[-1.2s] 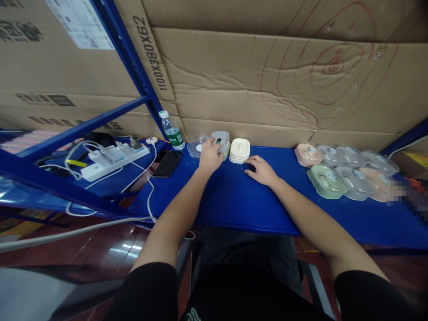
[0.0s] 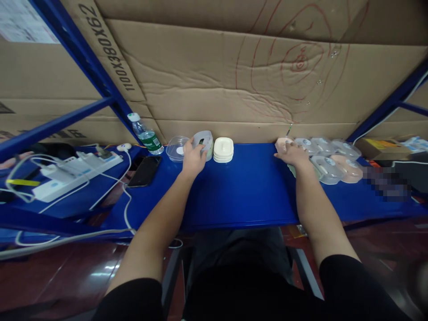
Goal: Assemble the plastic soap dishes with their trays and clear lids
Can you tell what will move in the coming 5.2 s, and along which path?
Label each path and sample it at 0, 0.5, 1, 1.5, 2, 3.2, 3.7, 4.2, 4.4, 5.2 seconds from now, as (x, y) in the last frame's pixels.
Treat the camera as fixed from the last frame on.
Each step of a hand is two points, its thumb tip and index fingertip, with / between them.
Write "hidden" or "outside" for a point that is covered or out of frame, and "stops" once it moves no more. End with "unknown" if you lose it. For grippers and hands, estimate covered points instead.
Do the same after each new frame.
pink soap dish base: (284, 147) (274, 153) (269, 155) (262, 160) (262, 160) (262, 160) (262, 160) (262, 160) (262, 159) (254, 153)
clear plastic lid: (286, 144) (275, 148) (269, 150) (249, 149) (204, 125) hidden (179, 146) (177, 145) (179, 145) (182, 143)
left hand: (205, 152)/(205, 148) (203, 153)/(205, 148) (205, 150)/(202, 143) (229, 165)/(233, 152) (204, 145)/(198, 139) unknown
right hand: (274, 153)/(284, 146) (268, 154)/(275, 145) (266, 156)/(270, 146) (262, 137)/(250, 143) (263, 132)/(258, 139) (259, 139)/(261, 142) (259, 141)/(260, 143) (259, 141)/(260, 142) (258, 144)/(259, 143) (254, 157)/(252, 148)

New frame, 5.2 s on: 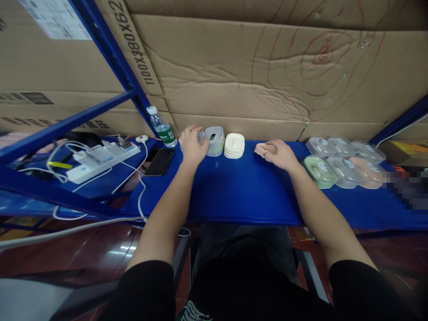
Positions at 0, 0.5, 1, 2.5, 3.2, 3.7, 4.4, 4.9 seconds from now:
pink soap dish base: (265, 150) (245, 153) (246, 157) (212, 133) stops
cream drain tray: hidden (253, 163) (249, 174) (247, 170) (239, 143) (236, 141) stops
green soap dish base: (320, 174) (320, 174) (320, 174) (320, 174) (320, 174) (320, 174) (320, 174) (308, 165)
clear plastic lid: (322, 168) (322, 168) (322, 168) (322, 168) (322, 168) (322, 168) (322, 168) (307, 161)
left hand: (207, 139)/(203, 129) (248, 166)/(241, 140) (241, 167)/(242, 148) (212, 141)/(206, 135) (244, 158)/(244, 149) (231, 153)/(231, 148) (237, 159)/(238, 144) (239, 162)/(241, 149)
right hand: (265, 155)/(264, 145) (250, 162)/(246, 156) (251, 162)/(249, 157) (258, 165)/(257, 166) (250, 149)/(250, 150) (239, 161)/(239, 148) (256, 154)/(261, 138) (262, 156)/(268, 142)

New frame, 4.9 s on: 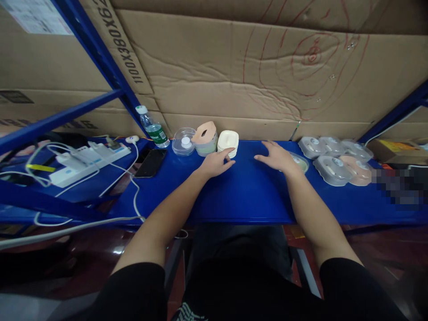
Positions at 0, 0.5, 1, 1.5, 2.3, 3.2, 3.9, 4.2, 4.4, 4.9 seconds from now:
green soap dish base: (299, 164) (249, 166) (244, 169) (244, 168) (242, 168) (240, 159) (243, 158) (243, 158) (242, 157) (245, 152)
clear plastic lid: (298, 160) (250, 160) (242, 158) (244, 150) hidden (174, 140) stops
cream drain tray: hidden hidden hidden hidden hidden hidden (243, 167) (245, 168) (250, 174) (250, 174)
left hand: (232, 162)/(234, 149) (237, 169)/(235, 150) stops
right hand: (255, 156)/(261, 142) (247, 168)/(250, 149) (243, 162)/(243, 147) (265, 133)/(258, 140) (243, 164)/(244, 154) (241, 172)/(240, 145) (244, 163)/(243, 146) (244, 164)/(243, 147) (244, 162)/(244, 145) (259, 137)/(259, 145)

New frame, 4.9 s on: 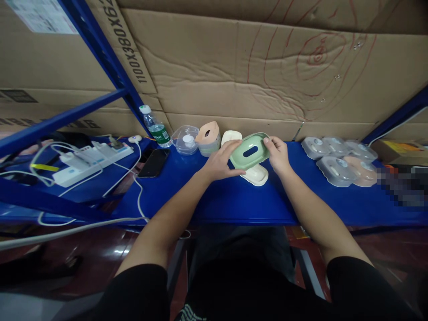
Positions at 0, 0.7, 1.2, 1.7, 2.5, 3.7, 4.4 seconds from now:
green soap dish base: (250, 152) (204, 129) (206, 128) (207, 129) (207, 128) stops
cream drain tray: (255, 175) (252, 172) (252, 168) (251, 152) (231, 140) stops
gray soap dish base: (336, 172) (336, 172) (336, 172) (336, 172) (336, 172) (336, 172) (270, 155)
clear plastic lid: (338, 167) (338, 167) (338, 167) (338, 167) (338, 167) (338, 167) (270, 150)
left hand: (244, 170)/(241, 144) (206, 137)/(196, 131) (209, 142)/(199, 130) (211, 144)/(198, 126) (212, 141)/(196, 125) (217, 142)/(201, 124) (224, 147)/(211, 127)
right hand: (264, 137)/(263, 145) (256, 165)/(258, 164) (259, 162)/(258, 163) (258, 153)/(257, 149) (240, 138)/(240, 137) (290, 147)/(299, 143) (264, 162)/(267, 143)

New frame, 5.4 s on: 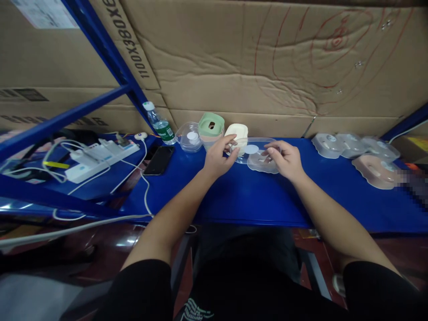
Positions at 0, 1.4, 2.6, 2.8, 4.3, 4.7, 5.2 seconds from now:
gray soap dish base: (263, 162) (264, 163) (253, 163) (254, 161) (212, 121) stops
clear plastic lid: (250, 149) (189, 137) stops
cream drain tray: hidden hidden hidden (263, 174) (263, 174) (259, 169) (257, 165)
left hand: (237, 148)/(237, 138) (175, 129)/(177, 130) (243, 177)/(250, 150) (242, 174)/(249, 153) (217, 136)/(199, 117) (218, 136)/(200, 118) (251, 172)/(249, 156)
right hand: (267, 148)/(262, 148) (262, 160)/(261, 150) (253, 178)/(248, 152) (252, 174)/(249, 152) (261, 155)/(260, 147) (260, 181)/(257, 159) (265, 179)/(268, 169)

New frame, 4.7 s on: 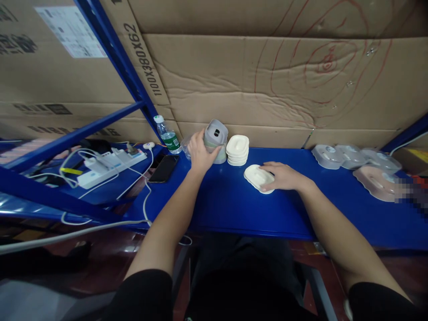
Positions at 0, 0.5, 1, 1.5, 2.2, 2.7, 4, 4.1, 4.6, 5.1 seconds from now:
cream drain tray: (259, 178) (256, 175) (248, 137) (232, 137) (233, 143) stops
gray soap dish base: (327, 158) (327, 158) (327, 158) (327, 158) (327, 158) (323, 156) (258, 176) stops
clear plastic lid: (328, 153) (328, 153) (328, 153) (328, 153) (328, 153) (324, 151) (256, 169) (255, 169) (175, 128) (192, 146)
left hand: (221, 147)/(205, 130) (251, 181)/(250, 165) (236, 161)/(233, 149) (230, 159)/(229, 149) (229, 155)/(228, 150) (238, 161)/(237, 156) (249, 177)/(250, 161) (246, 170)/(250, 163) (167, 142)/(161, 132) (182, 137)/(179, 137)
right hand: (261, 190)/(258, 169) (265, 189)/(268, 179) (247, 150)/(255, 146) (232, 149)/(237, 149) (233, 148)/(244, 136) (307, 155)/(326, 144) (262, 181)/(259, 161) (265, 177)/(260, 160) (267, 168)/(266, 160) (262, 186)/(259, 166)

